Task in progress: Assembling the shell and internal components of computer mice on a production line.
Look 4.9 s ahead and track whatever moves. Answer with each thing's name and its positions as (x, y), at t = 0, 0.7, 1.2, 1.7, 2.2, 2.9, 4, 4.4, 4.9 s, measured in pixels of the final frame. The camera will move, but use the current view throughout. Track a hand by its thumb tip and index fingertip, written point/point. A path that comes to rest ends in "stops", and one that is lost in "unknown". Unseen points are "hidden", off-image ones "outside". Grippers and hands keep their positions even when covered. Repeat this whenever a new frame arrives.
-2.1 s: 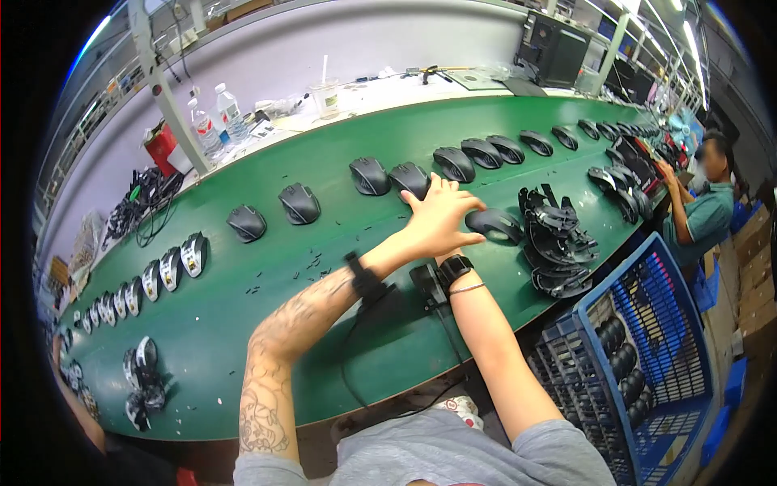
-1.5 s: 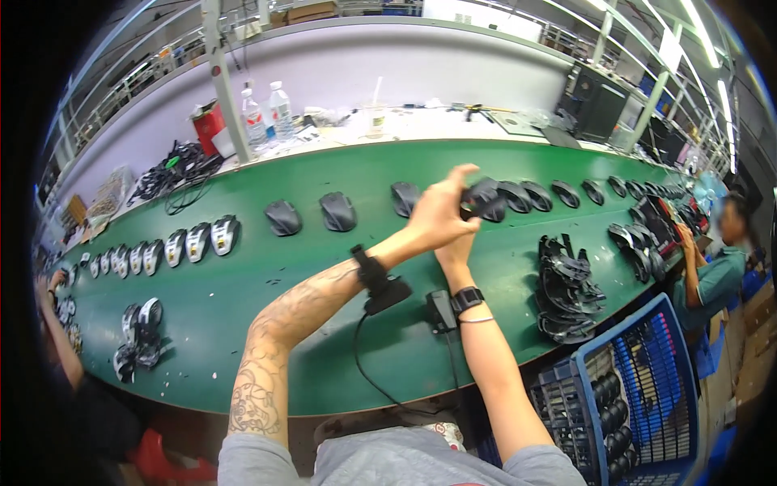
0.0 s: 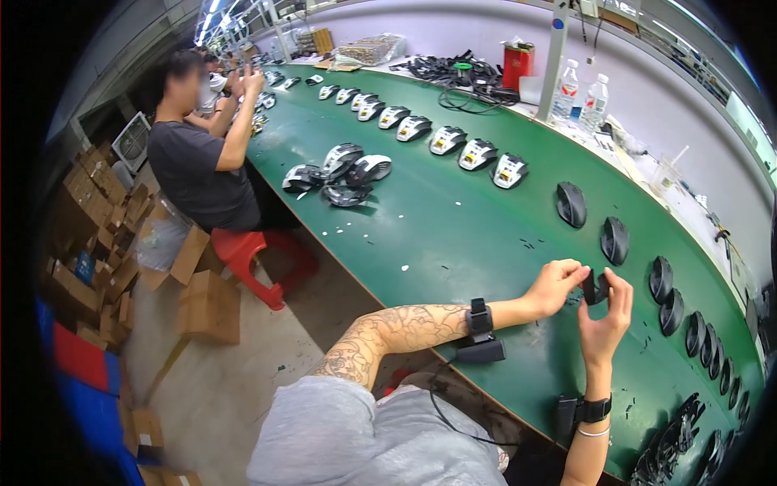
black mouse top shell: (595, 288) (621, 278) (621, 281) (588, 277) (572, 275) (567, 265) (571, 272) (572, 272) (589, 269)
open white and black mouse body: (510, 170) (511, 175) (542, 216) (569, 259) (570, 272) (565, 266) (569, 275) (570, 274) (585, 271)
left hand: (585, 270)/(582, 283) (524, 183)/(511, 150) (534, 183)/(545, 198) (555, 236)/(564, 237) (571, 286)/(566, 254) (570, 276)/(560, 243) (548, 234)/(554, 266) (554, 234)/(552, 270) (557, 239)/(565, 266)
right hand: (590, 302)/(609, 271) (611, 294)/(625, 275) (606, 296)/(626, 274) (565, 299)/(599, 273) (558, 302)/(590, 271) (588, 291)/(569, 297) (559, 307)/(589, 270) (562, 307)/(593, 270) (574, 298)/(617, 271)

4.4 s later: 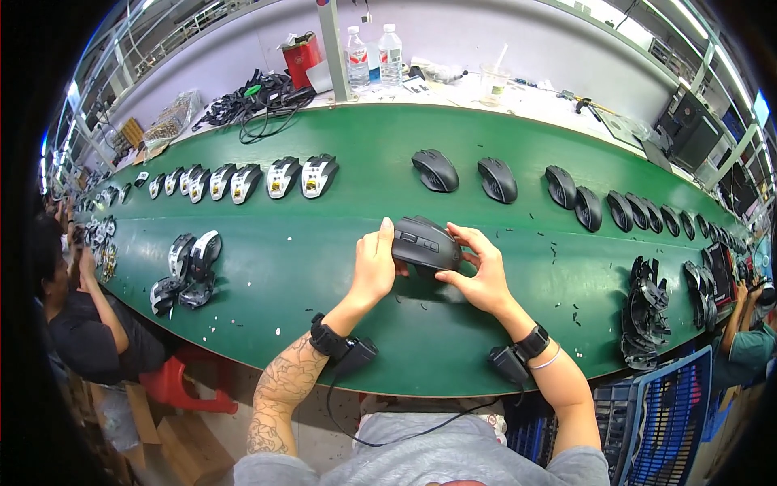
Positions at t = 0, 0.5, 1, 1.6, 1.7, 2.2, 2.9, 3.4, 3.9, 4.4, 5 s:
black mouse top shell: (427, 241) (442, 229) (432, 243) (457, 225) (458, 224) (432, 170) (423, 177) stops
open white and black mouse body: (424, 247) (437, 236) (428, 247) (455, 228) (455, 227) (431, 173) (423, 178) stops
black mouse top shell: hidden hidden hidden hidden hidden hidden (638, 278) (638, 277) (638, 259) (464, 216) (426, 221)
left hand: (386, 218)/(408, 249) (391, 221)/(417, 239) (390, 222)/(412, 237) (414, 235)/(423, 256) (415, 235)/(423, 255) (424, 239)/(425, 259) (407, 236)/(408, 259) (407, 235)/(408, 258) (412, 240)/(416, 258) (438, 274)/(434, 234) (408, 243)/(404, 227)
right hand: (439, 277)/(449, 224) (445, 263)/(474, 213) (437, 275)/(447, 236) (474, 231)/(457, 241) (473, 229)/(456, 239) (428, 181)/(446, 193) (647, 286)/(651, 281) (644, 287)/(652, 283) (644, 243)/(649, 234) (500, 205)/(491, 194) (393, 267)/(383, 246)

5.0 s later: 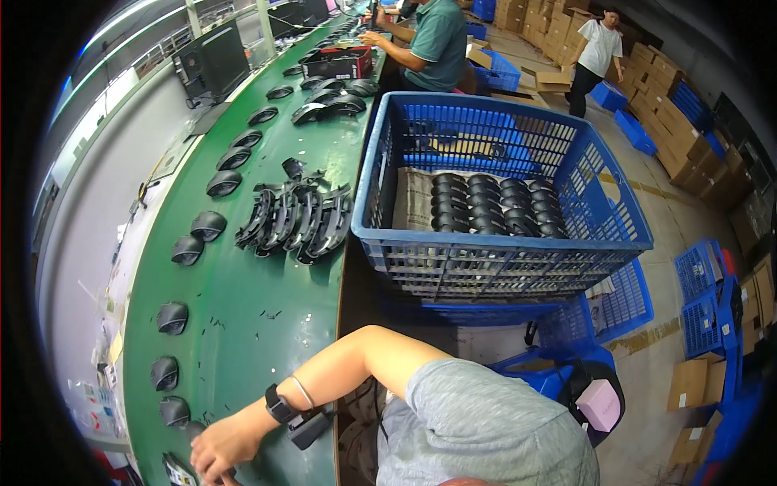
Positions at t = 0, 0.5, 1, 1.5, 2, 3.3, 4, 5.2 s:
black mouse top shell: (198, 435) (202, 421) hidden hidden hidden hidden (212, 475) (211, 427)
left hand: (213, 458)/(205, 453) (201, 467)/(207, 453) (200, 479)/(203, 459) (199, 477)/(203, 462) (187, 485)/(192, 473) (201, 483)/(198, 477) (221, 485)/(215, 472) (209, 455)/(209, 432)
right hand: (234, 474)/(212, 485) (218, 457)/(202, 453) (216, 471)/(202, 470) (220, 475)/(205, 481) (218, 477)/(201, 481) (224, 485)/(181, 461) (234, 485)/(202, 464) (232, 439)/(200, 423)

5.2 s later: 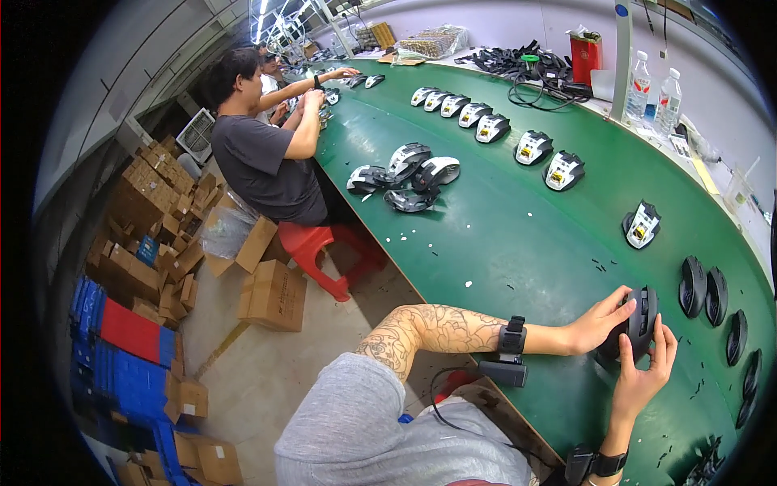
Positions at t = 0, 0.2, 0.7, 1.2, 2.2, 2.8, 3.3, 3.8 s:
black mouse top shell: (647, 321) (646, 318) (638, 313) (620, 300) (676, 270) (670, 271) (670, 271) (678, 290)
open white and black mouse body: (633, 324) (632, 322) (630, 317) (613, 300) (674, 271) (669, 272) (669, 272) (678, 291)
left hand: (631, 297)/(638, 295) (633, 308)/(637, 300) (636, 328)/(633, 296) (623, 308)/(621, 280) (686, 265)/(681, 245) (676, 243)/(678, 230) (656, 243)/(671, 235) (674, 318)/(700, 277)
right hand: (628, 339)/(659, 316) (624, 340)/(658, 314) (616, 345)/(654, 314) (633, 329)/(622, 325) (671, 325)/(659, 315) (651, 325)/(646, 319) (645, 320)/(637, 318) (660, 332)/(651, 326)

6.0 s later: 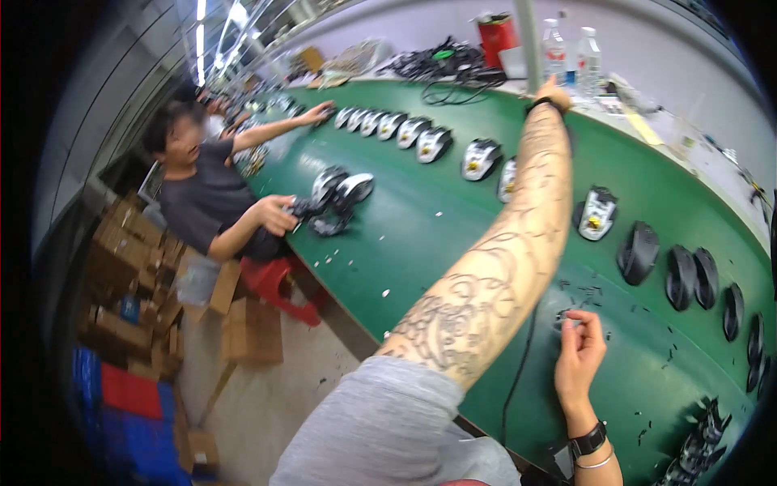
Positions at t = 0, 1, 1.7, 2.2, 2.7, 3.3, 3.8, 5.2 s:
clear water bottle with white cap: (588, 64) (588, 64) (588, 64) (588, 64) (574, 57) (580, 59) (580, 57) (267, 159)
left hand: (559, 110)/(546, 82) (525, 95)/(511, 65) (540, 53)/(538, 29) (565, 43)/(575, 17) (567, 56)/(574, 40) (586, 59)/(584, 48) (577, 54)/(572, 47) (264, 135)/(232, 137)
right hand: (569, 322)/(569, 320) (542, 332)/(543, 333) (539, 352)/(542, 351) (539, 354)/(541, 352) (535, 355)/(537, 352) (532, 354)/(536, 351) (533, 349)/(536, 345) (555, 323)/(556, 324)

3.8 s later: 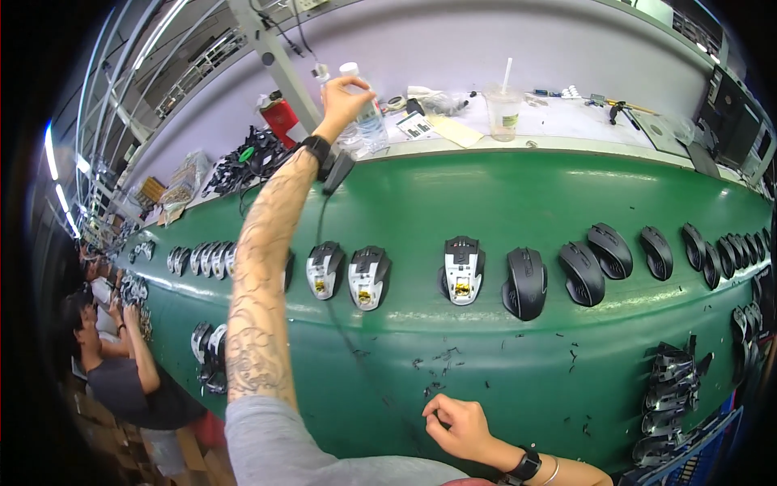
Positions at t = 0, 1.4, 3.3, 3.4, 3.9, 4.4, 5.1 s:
clear water bottle with white cap: (364, 109) (156, 324) (144, 380) stops
left hand: (373, 96)/(365, 91) (145, 301)/(122, 310) (642, 352)/(643, 347) (646, 350)/(646, 344) (655, 335)/(655, 332) (665, 335)/(663, 329) (663, 337)/(664, 331)
right hand: (431, 418)/(432, 414) (443, 385)/(444, 385) (434, 380)/(436, 381) (434, 383)/(436, 381) (438, 381)/(439, 380) (439, 383)/(440, 380) (424, 390)/(431, 388)

